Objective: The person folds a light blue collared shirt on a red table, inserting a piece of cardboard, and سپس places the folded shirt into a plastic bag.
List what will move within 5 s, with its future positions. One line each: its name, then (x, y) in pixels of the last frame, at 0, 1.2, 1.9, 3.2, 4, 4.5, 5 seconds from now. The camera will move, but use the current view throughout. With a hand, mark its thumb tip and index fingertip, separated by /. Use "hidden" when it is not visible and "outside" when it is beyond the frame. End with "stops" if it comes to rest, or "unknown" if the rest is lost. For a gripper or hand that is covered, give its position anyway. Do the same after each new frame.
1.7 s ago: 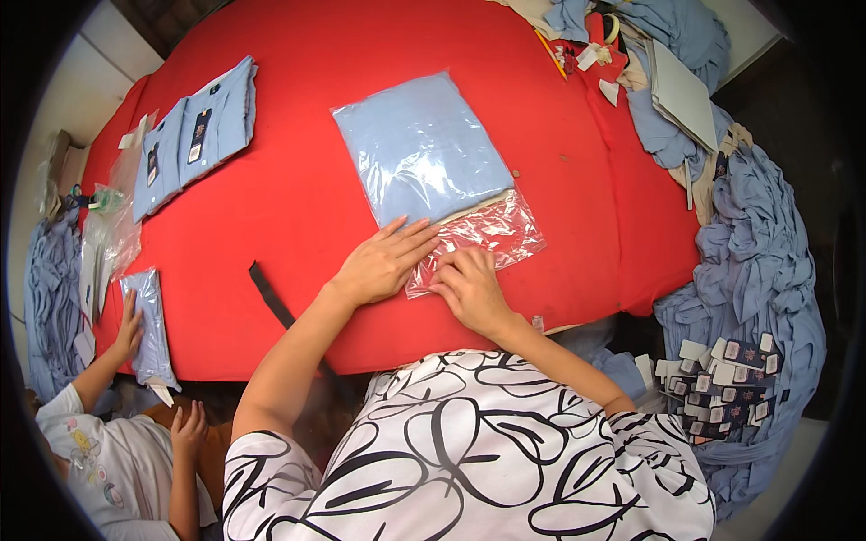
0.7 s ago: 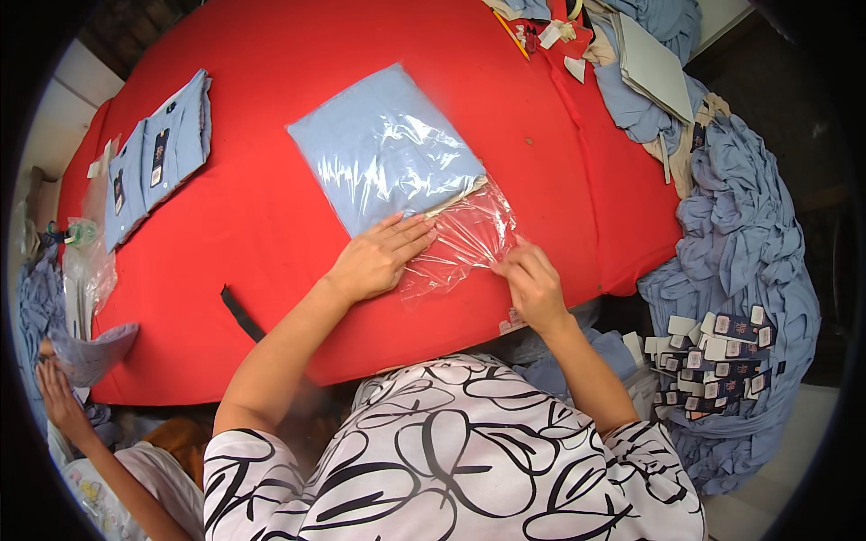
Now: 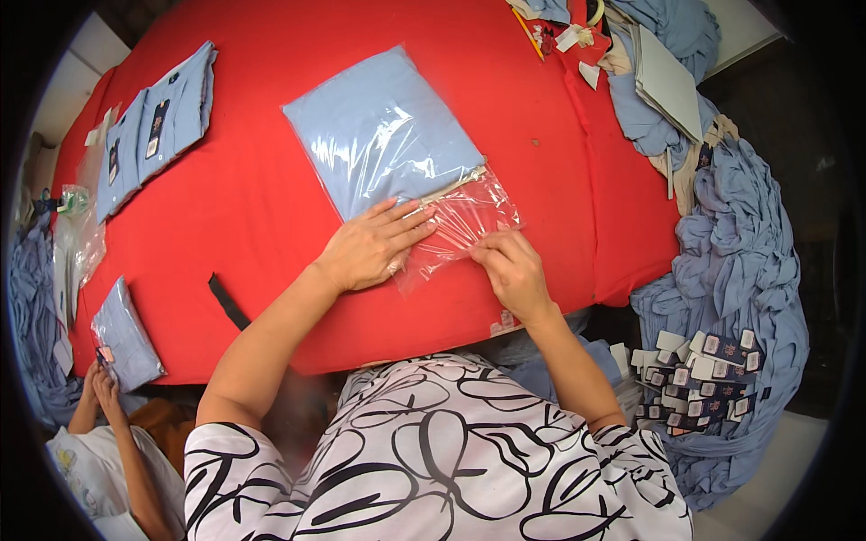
light blue shirt in clear bag: (383, 137) (419, 141) (407, 151) stops
left hand: (402, 250)/(433, 224) (417, 244)/(456, 219) (423, 279)/(448, 239) (420, 295)/(436, 262) (413, 263)/(431, 249) (358, 206)/(359, 213) (362, 200)/(343, 203)
right hand: (482, 259)/(481, 255) (553, 289)/(548, 278) (346, 139)/(358, 92) (366, 153)/(371, 106) (521, 237)/(519, 222) (501, 163)/(496, 170) (483, 150)/(497, 156)

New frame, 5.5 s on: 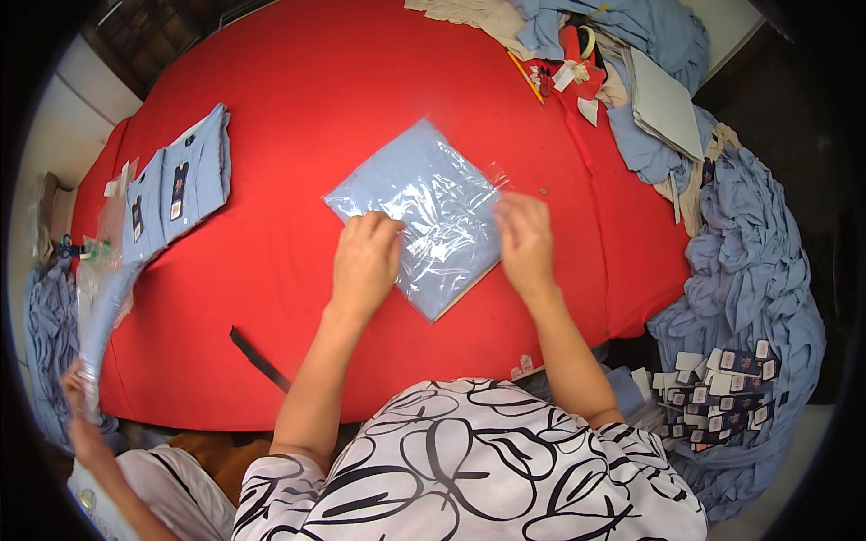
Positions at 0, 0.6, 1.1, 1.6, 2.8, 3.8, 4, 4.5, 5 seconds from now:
light blue shirt in clear bag: (425, 216) (415, 208) (413, 208) (430, 200) (412, 317) (411, 264) stops
large translucent plastic sack: hidden hidden hidden hidden (575, 394) (566, 352) (570, 354) (550, 444) (566, 482)
left hand: (399, 240)/(397, 232) (422, 288)/(424, 249) (432, 279)/(425, 238) (374, 278)/(377, 233) (373, 258)/(375, 254) outside (466, 447)/(469, 431) (487, 383)/(487, 396) (464, 426)/(474, 415)
right hand: (499, 222)/(499, 206) (474, 211)/(475, 190) (446, 200)/(478, 169) (487, 181)/(495, 163) (505, 323)/(475, 309) (542, 374)/(547, 368) (532, 371)/(534, 368) outside outside

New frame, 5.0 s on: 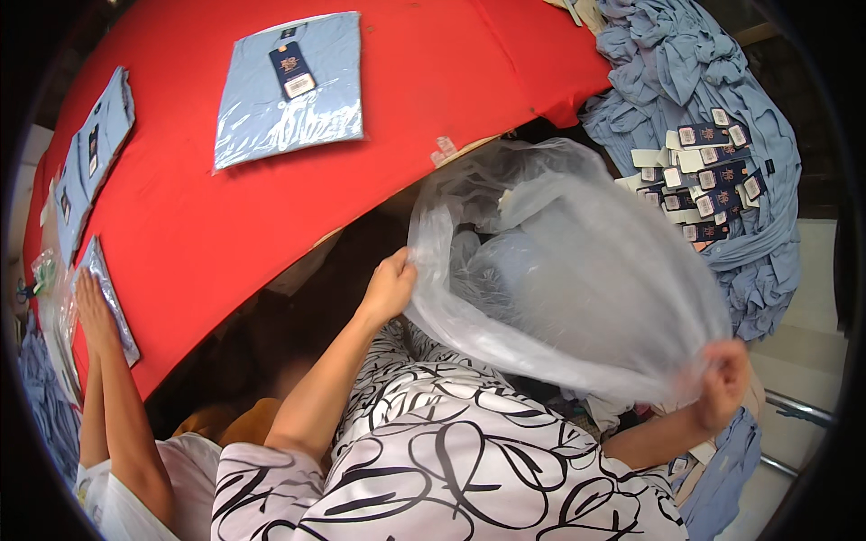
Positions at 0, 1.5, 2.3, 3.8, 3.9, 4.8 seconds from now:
light blue shirt in clear bag: (292, 89) (292, 89) (303, 76) (500, 247) (486, 241) hidden
large translucent plastic sack: (555, 270) (509, 298) (497, 260) (531, 261) (523, 255) (467, 216)
left hand: (416, 267)/(425, 256) (372, 238)/(391, 248) (271, 133)/(240, 123) (439, 170)/(480, 143) (422, 177)/(463, 145) (402, 331)/(433, 304)
right hand: (709, 377)/(709, 356) (475, 343)/(476, 341) (453, 325)/(453, 319) (535, 245)/(545, 230) (539, 241)/(550, 225) (517, 251)/(544, 223)

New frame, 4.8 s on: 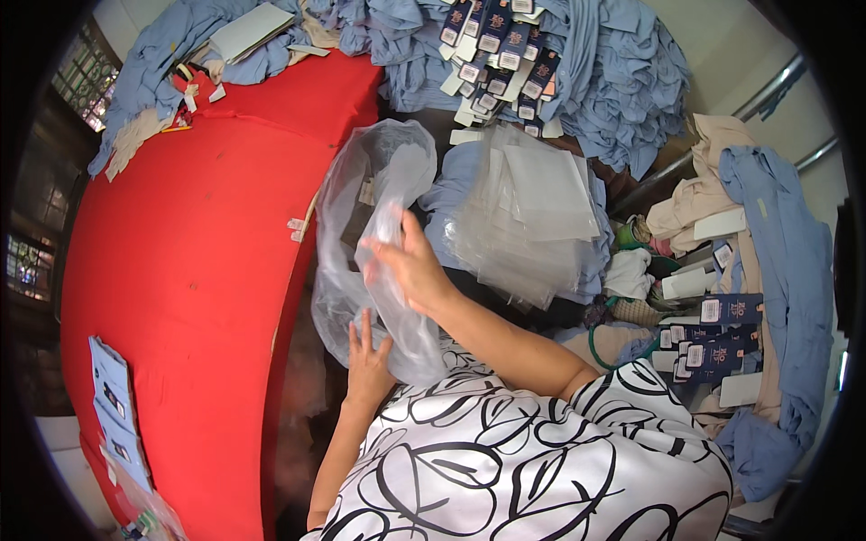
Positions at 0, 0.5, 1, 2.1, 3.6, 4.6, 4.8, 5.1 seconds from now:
large translucent plastic sack: (379, 250) (377, 219) (419, 240) (353, 261) (353, 261) hidden hidden hidden
stack of clear plastic bags: (528, 216) (528, 216) (528, 216) (526, 207) (478, 108) (171, 372) (118, 327) (139, 287)
single clear plastic bag: hidden hidden hidden hidden (372, 123) (162, 377) (148, 412) (135, 367)
left hand: (392, 366)/(389, 329) (350, 263)/(320, 242) (360, 305)/(348, 280) (478, 196)/(453, 202) (430, 214)/(399, 136) (203, 417)/(193, 408) (157, 385)/(140, 380) (166, 338)/(150, 340)
right hand: (376, 244)/(388, 208) (464, 140)/(466, 128) (577, 195)/(587, 188) (561, 232)/(580, 225) (551, 184)/(551, 162) (187, 318)/(178, 299) (151, 270)/(146, 248) (175, 232)/(169, 211)

